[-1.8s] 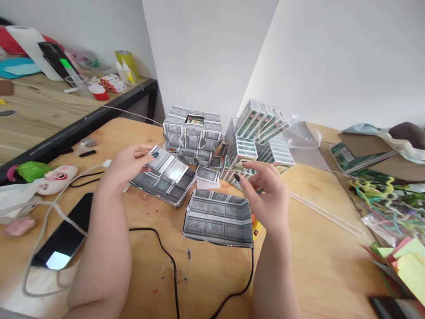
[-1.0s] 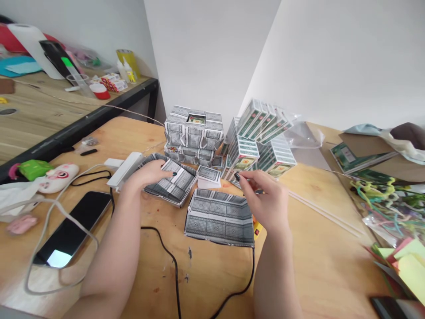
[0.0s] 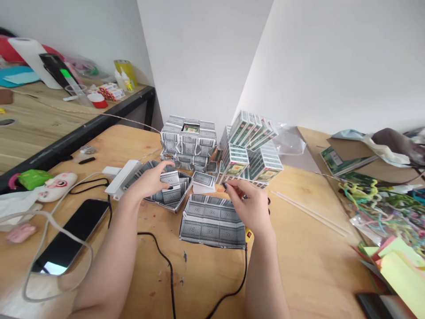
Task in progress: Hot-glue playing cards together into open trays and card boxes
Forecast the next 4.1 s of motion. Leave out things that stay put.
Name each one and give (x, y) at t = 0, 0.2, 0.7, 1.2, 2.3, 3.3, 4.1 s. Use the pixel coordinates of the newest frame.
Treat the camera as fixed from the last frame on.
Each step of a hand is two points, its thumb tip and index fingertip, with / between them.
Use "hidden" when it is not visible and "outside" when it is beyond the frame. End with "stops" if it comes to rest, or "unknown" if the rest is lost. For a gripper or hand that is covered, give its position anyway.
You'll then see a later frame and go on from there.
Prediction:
yellow hot glue gun: (249, 234) (249, 234) (249, 234) (249, 234) (249, 234) (249, 234) (255, 222)
loose grey patterned playing card piece: (169, 178) (164, 178) (161, 185) (174, 187) (177, 186) hidden hidden
left hand: (168, 185)/(173, 167) (164, 185)/(171, 170) (163, 189)/(163, 180) (166, 192)/(169, 190) (170, 192)/(177, 186) (167, 180)/(166, 163) (164, 230)/(165, 222)
right hand: (230, 187)/(225, 188) (232, 196)/(227, 198) (223, 219)/(219, 221) (223, 221)/(218, 222) (221, 221)/(216, 221) (222, 223)/(217, 224) (252, 228)/(262, 232)

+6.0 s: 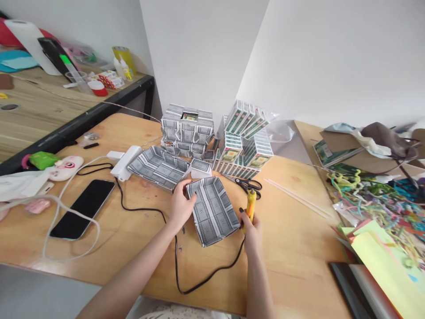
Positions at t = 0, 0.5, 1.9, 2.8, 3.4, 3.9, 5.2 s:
open tray of grey patterned playing cards: (212, 211) (209, 219) (202, 216) (201, 217) (199, 220) (200, 227) (199, 228)
yellow hot glue gun: (251, 204) (240, 193) (243, 182) (241, 187) (243, 187) (239, 188) (238, 187)
left hand: (193, 193)/(191, 180) (195, 188)/(201, 186) (197, 194)/(200, 181) (199, 193)/(202, 183) (196, 194)/(202, 185) (197, 197)/(206, 187) (197, 194)/(204, 188)
right hand: (241, 210)/(242, 215) (227, 200)/(235, 201) (241, 191)/(245, 196) (236, 193)/(239, 199) (235, 192)/(234, 191) (233, 191)/(232, 194) (228, 189)/(231, 193)

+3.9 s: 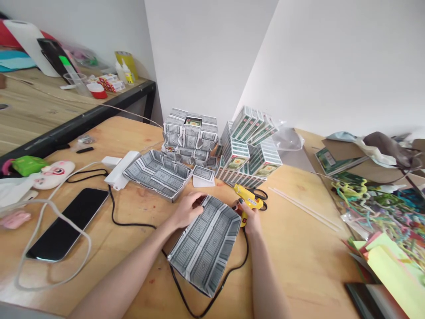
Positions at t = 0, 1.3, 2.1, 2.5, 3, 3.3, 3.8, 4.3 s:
open tray of grey patterned playing cards: (205, 244) (204, 245) (203, 246) (203, 246) (199, 236) (197, 239) (202, 228) (201, 228)
yellow hot glue gun: (247, 198) (245, 198) (244, 198) (245, 199) (245, 199) (248, 198) (232, 195) (222, 194)
left hand: (201, 208)/(210, 197) (201, 204)/(209, 198) (201, 205)/(208, 198) (201, 210)/(209, 197) (192, 206)/(204, 191) (194, 207)/(206, 201) (192, 203)/(203, 185) (192, 202)/(203, 184)
right hand: (240, 201)/(239, 205) (234, 199)/(237, 204) (233, 202)/(234, 206) (235, 204)/(234, 204) (236, 203)/(236, 202) (240, 202)/(239, 205) (225, 202)/(227, 205) (219, 202)/(220, 205)

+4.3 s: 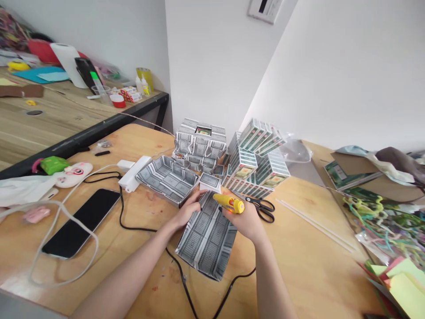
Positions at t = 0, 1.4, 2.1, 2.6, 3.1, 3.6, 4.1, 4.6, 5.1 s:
yellow hot glue gun: (230, 203) (220, 206) (223, 203) (224, 202) (226, 202) (227, 202) (231, 200) (249, 196) (244, 212)
left hand: (199, 209)/(210, 192) (204, 208)/(215, 198) (204, 204)/(211, 197) (204, 202)/(211, 196) (204, 202)/(212, 196) (205, 202)/(212, 196) (205, 203)/(211, 196) (206, 202)/(214, 200) (210, 204)/(215, 200)
right hand: (226, 211)/(227, 213) (220, 211)/(225, 213) (219, 208)/(226, 213) (220, 206)/(225, 212) (222, 206)/(227, 213) (222, 205)/(229, 213) (224, 203)/(225, 205) (243, 205)/(245, 203) (246, 206)/(240, 196)

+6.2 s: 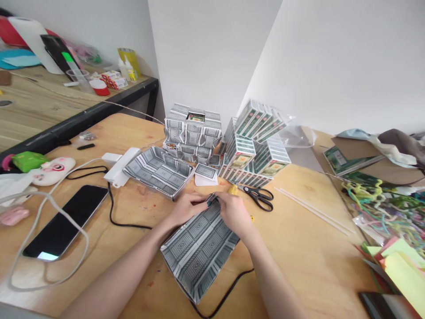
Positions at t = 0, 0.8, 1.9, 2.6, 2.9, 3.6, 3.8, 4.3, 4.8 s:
open tray of grey patterned playing cards: (201, 245) (200, 252) (202, 253) (202, 252) (203, 252) (207, 254) (207, 252) (209, 244) (227, 231)
yellow hot glue gun: (234, 191) (234, 191) (234, 191) (234, 191) (234, 191) (234, 199) (234, 199) (257, 201) (274, 185)
left hand: (210, 205)/(215, 203) (209, 206)/(216, 199) (208, 205)/(213, 199) (208, 203)/(212, 198) (209, 203)/(213, 201) (204, 205)/(214, 202) (202, 204)/(211, 200) (197, 200)/(206, 197) (200, 208)/(208, 192)
right hand: (222, 200)/(211, 202) (223, 207)/(215, 192) (219, 205)/(213, 190) (220, 203)/(214, 209) (218, 203)/(214, 211) (246, 214)/(242, 204) (243, 213)/(242, 206) (266, 217)/(260, 204) (269, 205)/(269, 193)

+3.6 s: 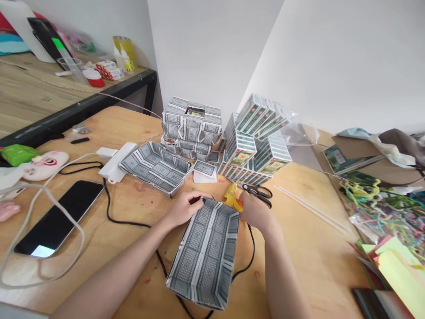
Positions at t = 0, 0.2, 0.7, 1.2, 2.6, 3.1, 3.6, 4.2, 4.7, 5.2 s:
open tray of grey patterned playing cards: (205, 252) (204, 250) (206, 242) (224, 229) (226, 231) (226, 232) (226, 232) (225, 233) stops
yellow hot glue gun: (232, 197) (232, 197) (256, 199) (274, 184) (237, 180) (239, 188) (237, 189) (244, 187) (248, 197) (249, 194)
left hand: (202, 202)/(212, 199) (200, 201)/(210, 198) (195, 198)/(204, 194) (197, 206)/(206, 189) (200, 198)/(206, 192) stops
right hand: (244, 212)/(240, 202) (241, 211)/(240, 204) (265, 216)/(259, 202) (268, 204)/(268, 191) (236, 191)/(236, 187) (237, 197)/(237, 197) (236, 195)/(236, 195) (241, 193)/(243, 194) (254, 210)/(247, 197) (257, 194)/(253, 186)

